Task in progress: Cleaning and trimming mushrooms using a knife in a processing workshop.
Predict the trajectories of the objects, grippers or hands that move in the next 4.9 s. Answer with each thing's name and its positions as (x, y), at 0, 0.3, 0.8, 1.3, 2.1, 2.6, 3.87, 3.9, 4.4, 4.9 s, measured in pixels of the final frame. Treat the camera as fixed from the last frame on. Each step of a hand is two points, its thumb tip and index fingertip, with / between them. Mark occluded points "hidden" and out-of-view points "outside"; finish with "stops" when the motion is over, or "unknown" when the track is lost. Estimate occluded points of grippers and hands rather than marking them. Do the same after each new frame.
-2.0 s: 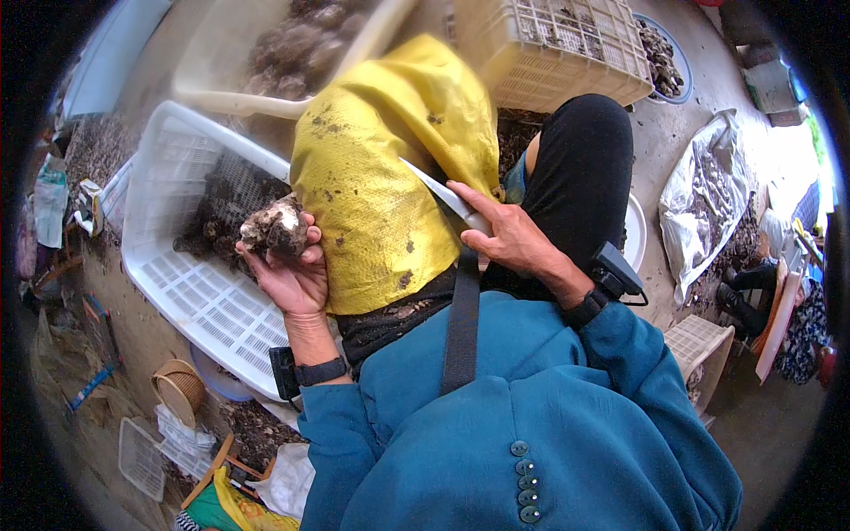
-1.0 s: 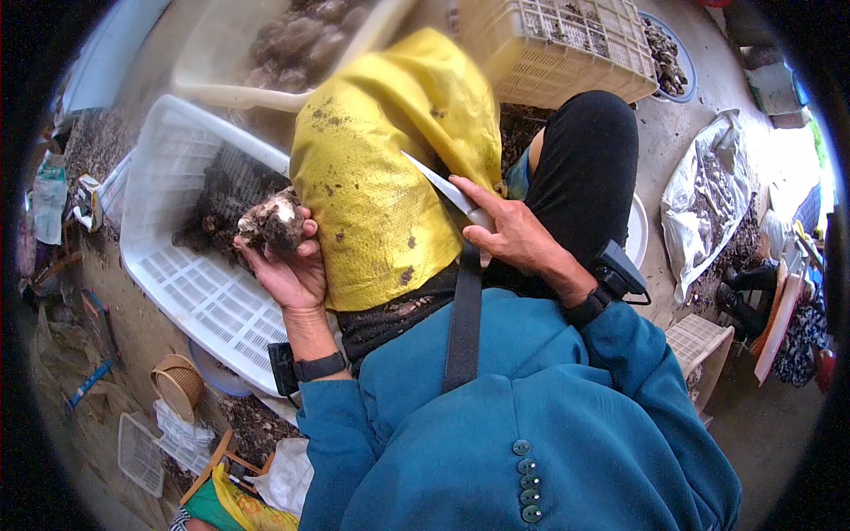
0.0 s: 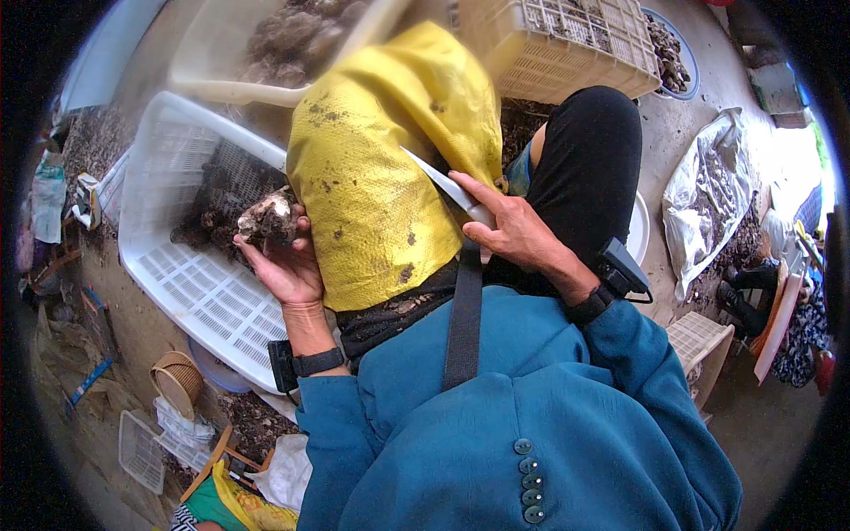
left hand: (231, 240)/(271, 198) (231, 240)/(272, 198) (232, 239)/(273, 197) (234, 238)/(274, 198) (235, 245)/(267, 207) (240, 242)/(269, 208) (250, 237)/(277, 207) stops

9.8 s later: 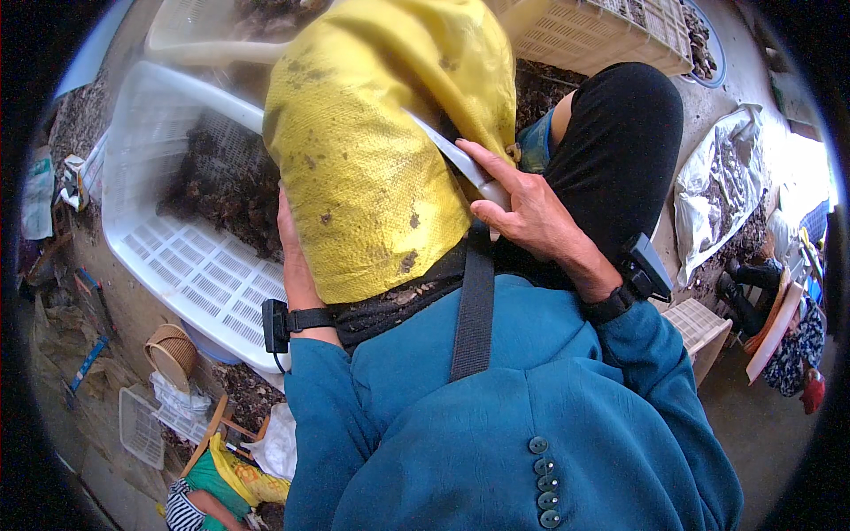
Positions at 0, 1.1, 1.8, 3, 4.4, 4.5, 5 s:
dirt-covered mushroom: hidden hidden hidden (250, 180) (357, 217) (348, 221) (319, 208)
small steel knife: hidden (456, 159) (457, 159) (473, 156) (423, 183) (417, 185) (446, 243)
left hand: (286, 182)/(301, 162) (291, 182)/(307, 165) (294, 180)/(315, 168) (211, 199)/(240, 165) (354, 279)/(342, 161) (353, 283)/(338, 166) (337, 261)/(300, 170)

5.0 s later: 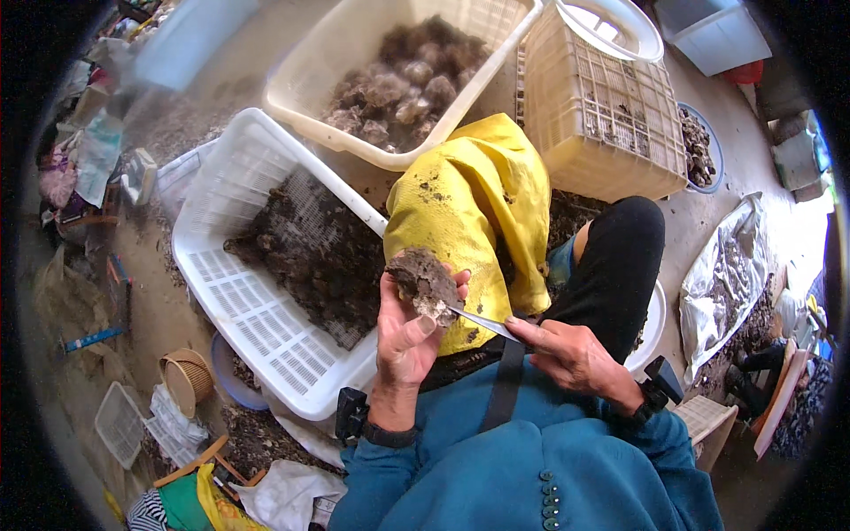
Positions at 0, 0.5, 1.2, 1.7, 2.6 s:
dirt-covered mushroom: (424, 283) (422, 282) (420, 278) (420, 282) (454, 326)
small steel knife: (494, 327) (479, 330) (441, 297) (432, 298) (520, 290)
left hand: (434, 317)/(410, 255) (430, 314)/(414, 259) (438, 311)/(415, 257) (434, 316)/(416, 257) (470, 351)/(458, 298)
right hand: (542, 362)/(513, 324) (519, 373)/(491, 327) (479, 335)/(460, 283) (482, 343)/(448, 292) (535, 330)/(527, 287)

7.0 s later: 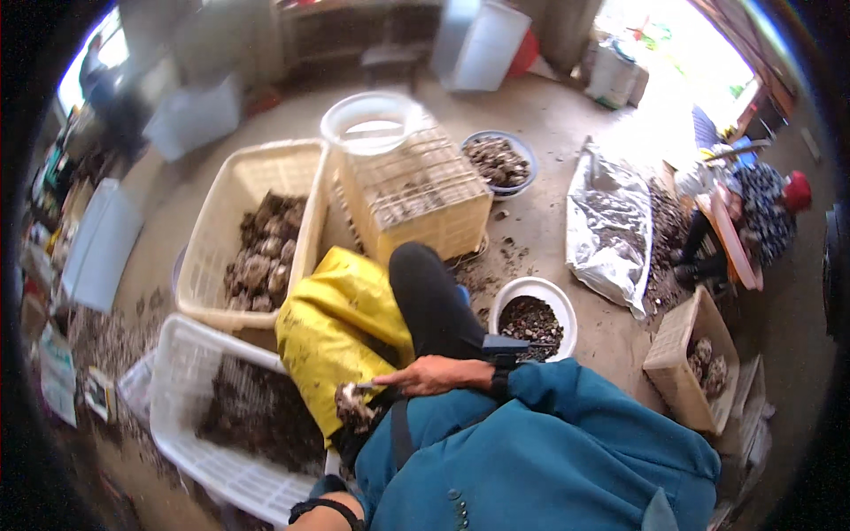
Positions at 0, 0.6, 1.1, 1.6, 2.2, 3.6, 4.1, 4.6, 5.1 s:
dirt-covered mushroom: (356, 405) (356, 405) (359, 400) (358, 398) (365, 396) (342, 388) (340, 390) (330, 395) (322, 388)
small steel knife: (377, 385) (370, 384) (390, 376) (385, 376) (387, 375) (382, 351) (390, 352) (390, 355) (370, 376)
right hand: (409, 391)/(377, 380) (399, 392)/(368, 379) (409, 389)/(381, 376) (408, 389)/(380, 376) (409, 390)/(384, 377) (397, 369)/(380, 343) (408, 367)/(388, 340) (409, 367)/(385, 339) (417, 386)/(378, 371)

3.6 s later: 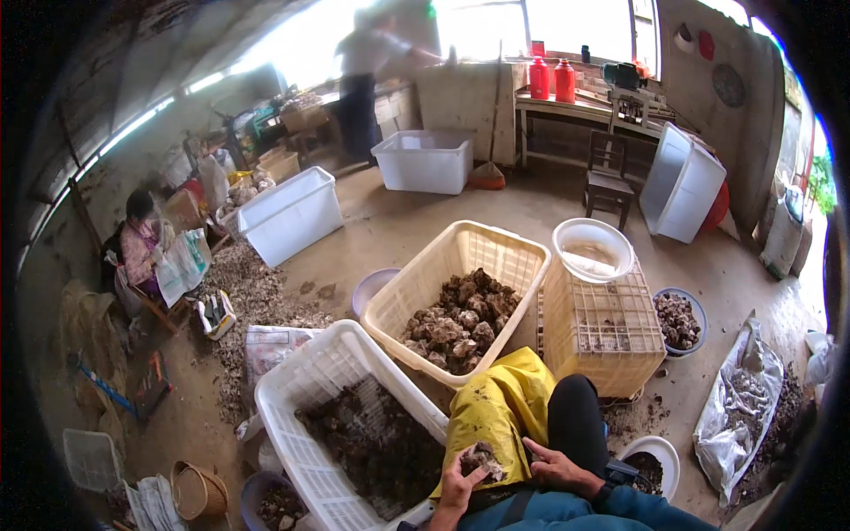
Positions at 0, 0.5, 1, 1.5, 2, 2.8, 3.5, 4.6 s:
small steel knife: (526, 449) (532, 452) (530, 455) (510, 464) (508, 459) (511, 447) (505, 458) (501, 456)
left hand: (488, 463)/(478, 450) (488, 464)/(480, 450) (476, 464)/(476, 448) (479, 463)/(463, 438) (479, 460)/(471, 440) (479, 468)/(479, 442) (488, 467)/(483, 441) (497, 469)/(491, 444)
right hand: (531, 468)/(527, 441) (540, 470)/(534, 443) (540, 470)/(533, 441) (542, 487)/(520, 463) (544, 478)/(521, 460) (517, 462)/(502, 435) (541, 476)/(515, 451) (537, 475)/(509, 448)

